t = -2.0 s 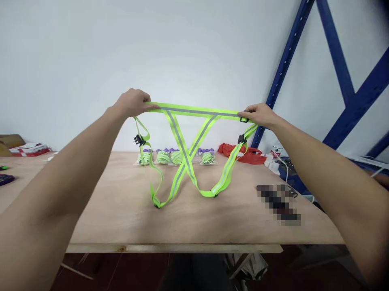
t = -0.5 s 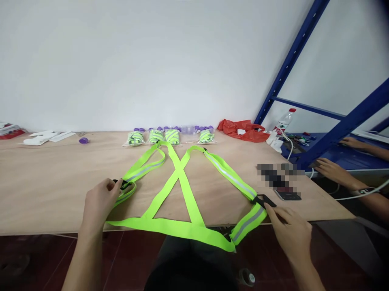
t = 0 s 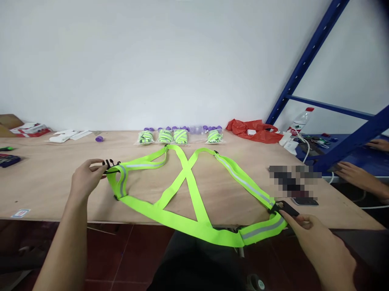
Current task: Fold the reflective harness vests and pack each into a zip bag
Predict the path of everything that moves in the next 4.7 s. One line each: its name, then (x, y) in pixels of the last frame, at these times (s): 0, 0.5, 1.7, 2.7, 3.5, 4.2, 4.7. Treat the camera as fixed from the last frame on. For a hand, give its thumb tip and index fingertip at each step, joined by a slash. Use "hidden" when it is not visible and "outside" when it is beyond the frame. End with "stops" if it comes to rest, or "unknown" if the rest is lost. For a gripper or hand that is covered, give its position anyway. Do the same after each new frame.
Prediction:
neon green reflective harness vest: (189, 179) (186, 174) (189, 169) (194, 177) stops
left hand: (109, 166)/(104, 163) (87, 178)/(83, 178) (115, 171)/(115, 168) (190, 202)/(190, 190) (193, 199)/(192, 187) (192, 200)/(190, 187) (191, 204)/(189, 191)
right hand: (282, 214)/(294, 221) (281, 205)/(292, 209) (277, 170)/(280, 170) (227, 199)/(226, 189) (226, 199)/(220, 190) (221, 201)/(216, 192) (218, 204)/(212, 196)

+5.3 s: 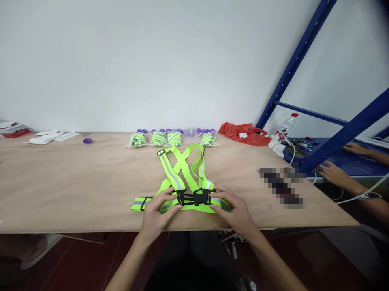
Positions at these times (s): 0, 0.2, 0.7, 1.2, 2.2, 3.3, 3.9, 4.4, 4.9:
neon green reflective harness vest: (187, 180) (188, 180) (188, 180) (190, 183) (197, 177) (196, 188) (194, 188) (196, 187) (198, 188)
left hand: (179, 204)/(177, 199) (181, 203)/(179, 198) (188, 202)/(184, 198) (164, 209)/(167, 190) (163, 192)/(165, 181) (178, 228)/(186, 210) (225, 246)/(225, 215) stops
right hand: (212, 203)/(210, 196) (211, 203)/(209, 196) (207, 203)/(206, 198) (229, 213)/(222, 192) (254, 180)/(250, 173) (245, 184)/(240, 178) (197, 149)/(197, 147) (205, 142)/(203, 143) (201, 151)/(200, 146)

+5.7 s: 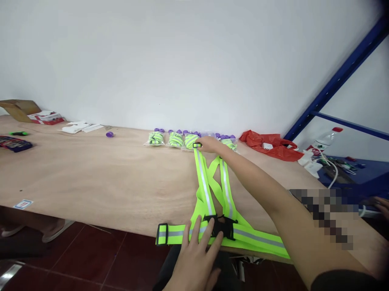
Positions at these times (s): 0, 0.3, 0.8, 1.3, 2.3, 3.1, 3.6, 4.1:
neon green reflective harness vest: (213, 204) (214, 202) (218, 205) (218, 205) (222, 205) (225, 201) (226, 203) (229, 202)
left hand: (221, 270)/(223, 233) (201, 263)/(221, 234) (195, 252)/(212, 230) (157, 235)/(162, 213) (171, 228)/(172, 206) (189, 225)/(186, 204) (210, 222)/(201, 205) (228, 225)/(221, 202)
right hand: (199, 148)/(195, 146) (205, 146)/(202, 143) (214, 153)/(211, 148) (246, 255)/(236, 243) (222, 233)/(222, 215) (207, 248)/(202, 229) (213, 248)/(204, 227) (209, 250)/(205, 226)

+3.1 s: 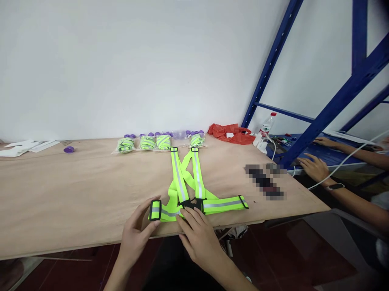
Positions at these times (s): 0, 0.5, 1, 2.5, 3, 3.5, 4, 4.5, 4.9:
neon green reflective harness vest: (189, 188) (189, 188) (191, 187) (189, 186) (186, 181) stops
left hand: (159, 216)/(156, 199) (174, 207)/(165, 195) (187, 205)/(180, 188) (209, 222)/(208, 199) (206, 220)/(206, 207) (199, 216)/(207, 208) (178, 198)/(174, 195) (147, 199)/(147, 197) (135, 214)/(140, 210)
right hand: (179, 232)/(174, 217) (185, 230)/(176, 216) (182, 233)/(177, 214) (245, 200)/(239, 187) (192, 203)/(187, 186) (182, 206)/(177, 191) (185, 211)/(181, 195) (182, 220)/(173, 205) (182, 222)/(172, 204)

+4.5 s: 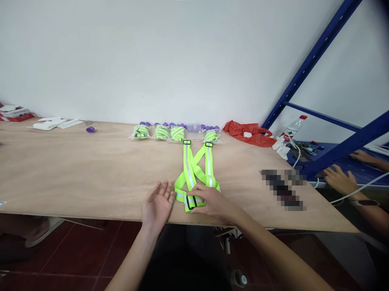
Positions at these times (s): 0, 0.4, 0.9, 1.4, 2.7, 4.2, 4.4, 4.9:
neon green reflective harness vest: (198, 178) (198, 177) (199, 177) (199, 178) (204, 188) stops
left hand: (161, 186)/(160, 184) (150, 198)/(155, 195) (192, 206)/(197, 198) (194, 214)/(200, 205) (195, 225)/(204, 208) (204, 208)/(202, 198) (201, 225)/(202, 196) (200, 215)/(204, 200)
right hand: (192, 212)/(185, 196) (192, 213)/(184, 195) (191, 212)/(189, 200) (207, 205)/(205, 206) (222, 226)/(208, 216) (212, 199)/(206, 197) (210, 217)/(207, 196) (214, 211)/(205, 198)

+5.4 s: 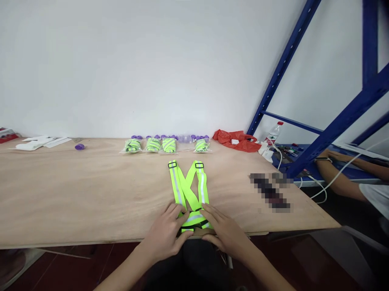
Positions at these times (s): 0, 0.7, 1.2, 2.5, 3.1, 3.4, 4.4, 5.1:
neon green reflective harness vest: (191, 200) (190, 191) (189, 188) (193, 205) (194, 201) (195, 199) (195, 207) (196, 212)
left hand: (192, 231)/(194, 218) (190, 204)/(186, 209) (183, 186)/(182, 188) (189, 236)/(192, 212) (188, 212)/(187, 210) (188, 193)/(186, 198) (192, 227)/(188, 203) (188, 217)/(188, 214)
right hand: (204, 235)/(198, 213) (202, 204)/(200, 208) (199, 192)/(198, 193) (201, 239)/(197, 214) (204, 214)/(201, 213) (201, 198)/(202, 201) (204, 223)/(203, 206) (212, 217)/(209, 216)

